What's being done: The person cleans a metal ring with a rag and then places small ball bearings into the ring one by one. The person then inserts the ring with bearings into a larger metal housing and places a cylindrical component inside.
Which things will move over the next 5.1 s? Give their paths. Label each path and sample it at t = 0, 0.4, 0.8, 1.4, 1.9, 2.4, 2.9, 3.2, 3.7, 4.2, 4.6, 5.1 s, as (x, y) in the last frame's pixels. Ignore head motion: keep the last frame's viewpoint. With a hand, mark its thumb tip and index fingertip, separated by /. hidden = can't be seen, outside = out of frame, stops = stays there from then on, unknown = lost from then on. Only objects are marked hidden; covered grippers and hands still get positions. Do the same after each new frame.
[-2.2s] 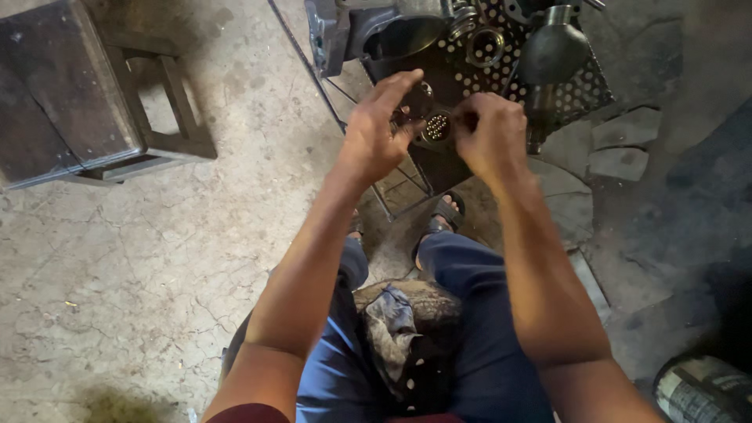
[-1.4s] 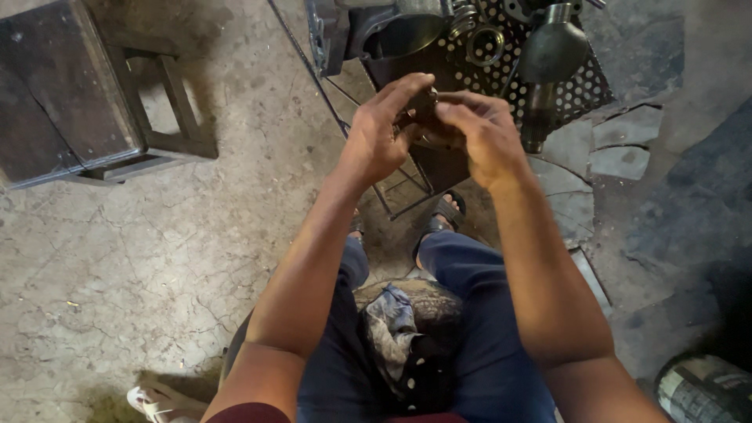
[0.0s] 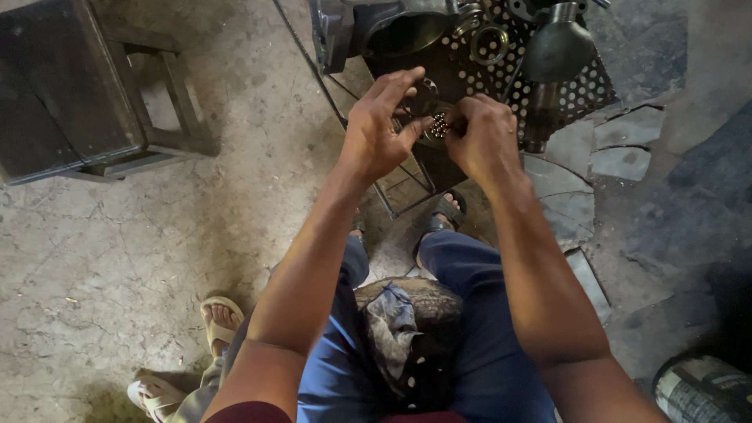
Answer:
small metal bearing cage ring: (421, 96) (424, 100) (423, 157) (431, 200) (512, 291) (490, 307) (494, 292) (502, 257) (493, 247) (509, 248) (514, 262) (503, 238)
dark spotted and grey rag: (402, 341) (402, 341) (398, 358) (433, 367) outside outside outside outside outside (645, 421) (586, 399) (570, 400)
left hand: (429, 122)/(422, 66) (430, 124)/(420, 74) (434, 174)/(422, 134) (395, 188)/(448, 184) (505, 316)/(531, 274) (504, 334)/(526, 294) (503, 317)/(511, 261) (486, 273)/(506, 212) (488, 224)/(515, 224) (508, 261)/(522, 216) (510, 289)/(534, 239) (488, 258)/(524, 215)
right hand: (455, 132)/(454, 123) (450, 133)/(445, 120) (394, 315)/(395, 307) (447, 326)/(441, 309) (545, 294)/(538, 280) (511, 294)/(523, 289) (533, 296)/(528, 279) (573, 289)/(569, 268) (525, 270)/(546, 257) (518, 242)/(545, 241) (517, 233)/(527, 234) (524, 233)/(516, 230)

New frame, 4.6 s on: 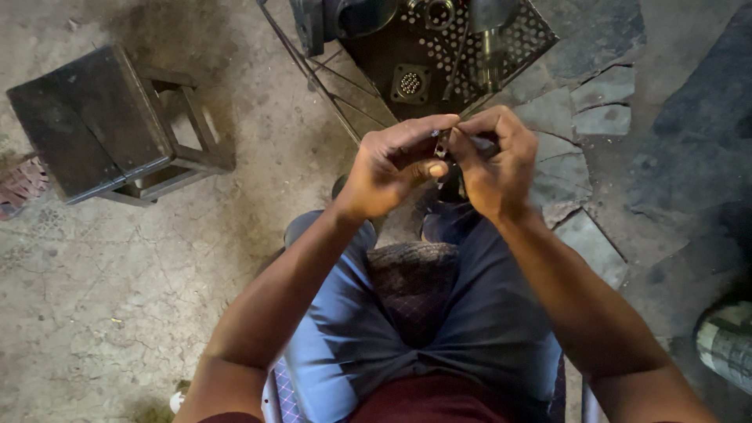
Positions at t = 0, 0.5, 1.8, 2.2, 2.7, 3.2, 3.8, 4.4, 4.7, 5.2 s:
small metal bearing cage ring: (442, 146) (431, 128) (434, 129) (435, 133) (439, 149) (441, 135) (427, 114) (438, 141) (444, 147) (437, 136)
dark spotted and grey rag: (458, 182) (450, 189) (465, 150) (463, 173) (458, 172) (455, 179) (479, 150) (450, 156) (463, 154) (454, 149)
left hand: (445, 171)/(452, 121) (429, 156)/(436, 97) (421, 144)/(436, 100) (434, 153)/(443, 108) (435, 154)/(453, 132) (441, 159)/(443, 110) (433, 141)/(421, 88) (447, 166)/(446, 110) (450, 174)/(449, 123) (433, 146)/(438, 119)
right hand: (450, 131)/(462, 134) (460, 134)/(452, 131) (477, 120)/(475, 112) (446, 137)/(454, 124) (454, 136)/(460, 130) (465, 126)/(468, 117) (517, 110)/(493, 111) (475, 131)/(462, 120) (484, 122)/(467, 116) (478, 131)/(470, 128)

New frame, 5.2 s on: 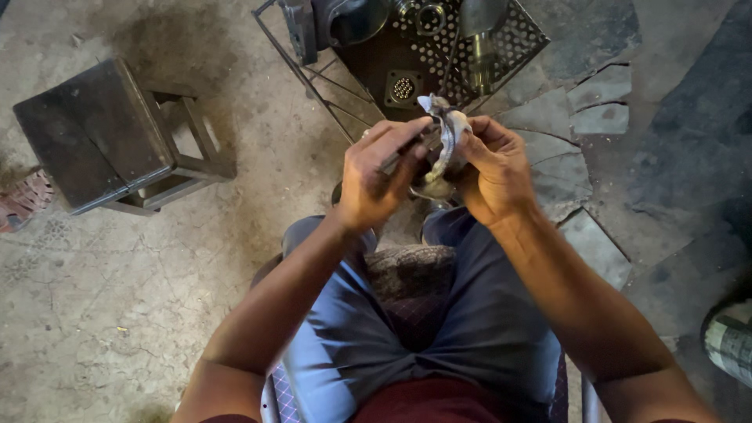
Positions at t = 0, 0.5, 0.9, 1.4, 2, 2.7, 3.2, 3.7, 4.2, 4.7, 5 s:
small metal bearing cage ring: (424, 139) (410, 143) (417, 143) (392, 124) (432, 146) (419, 156) (414, 135) (422, 144) (426, 149) (424, 146) (430, 161)
dark spotted and grey rag: (443, 150) (428, 150) (448, 150) (433, 160) (437, 189) (427, 156) (453, 174) (437, 185) (438, 184) (447, 167) (451, 161)
left hand: (421, 148)/(424, 122) (400, 149)/(416, 118) (417, 147)/(421, 125) (398, 125)/(402, 101) (435, 173)/(433, 121) (414, 158)/(434, 153) (407, 152)/(417, 103) (419, 169)/(426, 116) (425, 175)/(441, 124) (418, 165)/(430, 124) (420, 155)/(440, 149)
right hand: (465, 132)/(458, 129) (442, 142)/(439, 135) (469, 119)/(463, 122) (471, 140)/(466, 127) (442, 141)/(436, 140) (446, 142)/(453, 142) (472, 133)/(462, 117) (438, 148)/(432, 136) (435, 149)/(439, 142) (441, 143)/(447, 130) (443, 149)/(453, 136)

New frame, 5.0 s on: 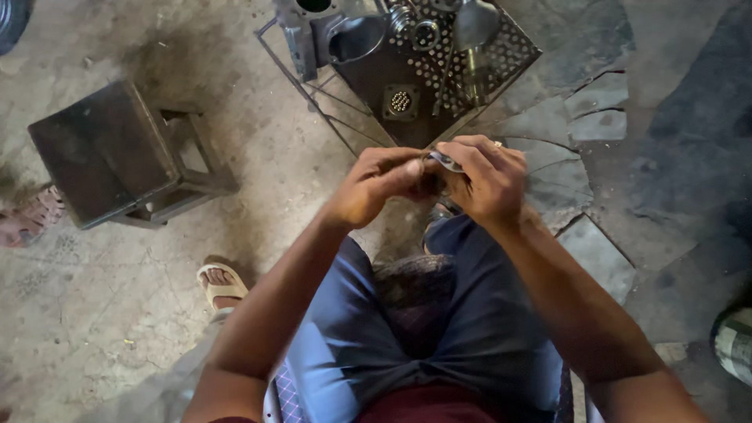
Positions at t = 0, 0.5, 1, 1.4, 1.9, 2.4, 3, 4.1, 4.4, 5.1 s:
small metal bearing cage ring: (425, 172) (408, 142) (414, 149) (412, 144) (413, 147) (416, 159) (431, 169) (418, 170) (415, 163) (360, 113)
dark spotted and grey rag: (444, 170) (450, 169) (425, 194) (451, 163) (452, 154) (434, 178) (437, 186) (432, 210) (425, 199) (413, 281)
left hand: (415, 166)/(435, 160) (394, 163)/(411, 116) (411, 170)/(418, 122) (407, 171)/(407, 113) (411, 172)/(411, 116) (404, 163)/(429, 137) (427, 180)/(437, 147) (414, 188)/(422, 141) (418, 182)/(414, 134) (366, 132)/(348, 90)
right hand: (437, 159)/(446, 146) (475, 138)/(476, 122) (433, 180)/(436, 168) (466, 133)/(467, 118) (459, 130)/(472, 121) (435, 160)/(440, 152) (440, 153)/(450, 146) (436, 165)/(432, 159) (435, 162)/(435, 153) (430, 285)/(415, 285)

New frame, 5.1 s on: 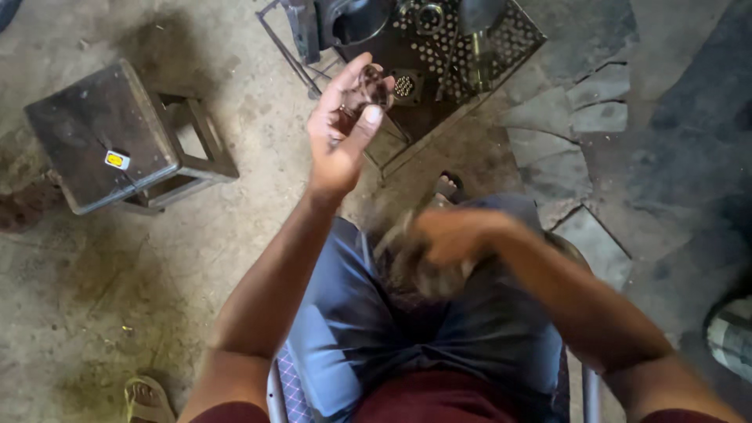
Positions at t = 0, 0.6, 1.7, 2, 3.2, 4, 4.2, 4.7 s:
small metal bearing cage ring: (374, 88) (352, 105) (363, 48) stops
dark spotted and grey rag: (421, 258) (403, 302) (390, 258) stops
left hand: (379, 108)/(363, 64) (319, 105)/(354, 74) (341, 35)/(369, 29) stops
right hand: (434, 268)/(418, 267) (408, 292)/(412, 289) (401, 95)/(397, 80) (407, 97)/(405, 85) (425, 101)/(421, 92) (418, 105)/(420, 92) (413, 104)/(419, 94) (412, 111)/(417, 94)

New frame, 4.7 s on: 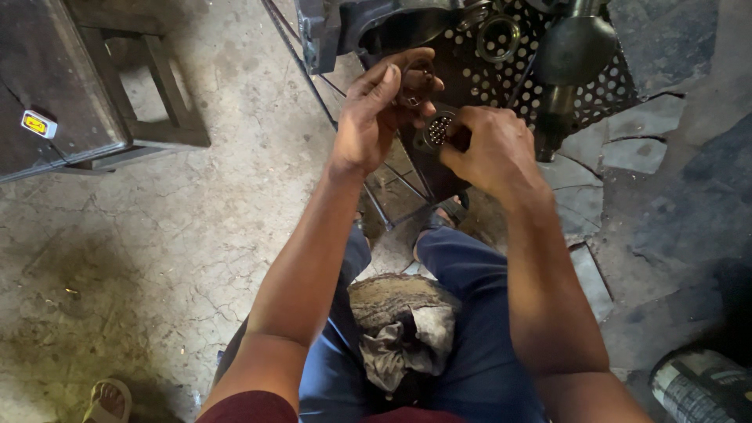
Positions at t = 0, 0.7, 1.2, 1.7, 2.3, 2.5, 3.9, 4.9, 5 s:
small metal bearing cage ring: (414, 83) (427, 82) (445, 92) (440, 92) (434, 89) (425, 77) (429, 83) (321, 58) (340, 57)
left hand: (390, 66)/(424, 50) (421, 94)/(428, 53) (441, 118)/(445, 69) (443, 120)/(449, 70) (434, 110)/(435, 57) (434, 104)/(427, 51) (438, 106)/(429, 51) (313, 83)/(305, 23) (347, 82)/(328, 23)
right hand: (447, 154)/(456, 131) (459, 132)/(461, 121) (463, 95)/(461, 79) (458, 99)/(460, 77) (463, 99)/(461, 75) (457, 108)/(456, 92) (447, 151)/(442, 132) (448, 95)/(443, 92) (440, 98)/(434, 97)

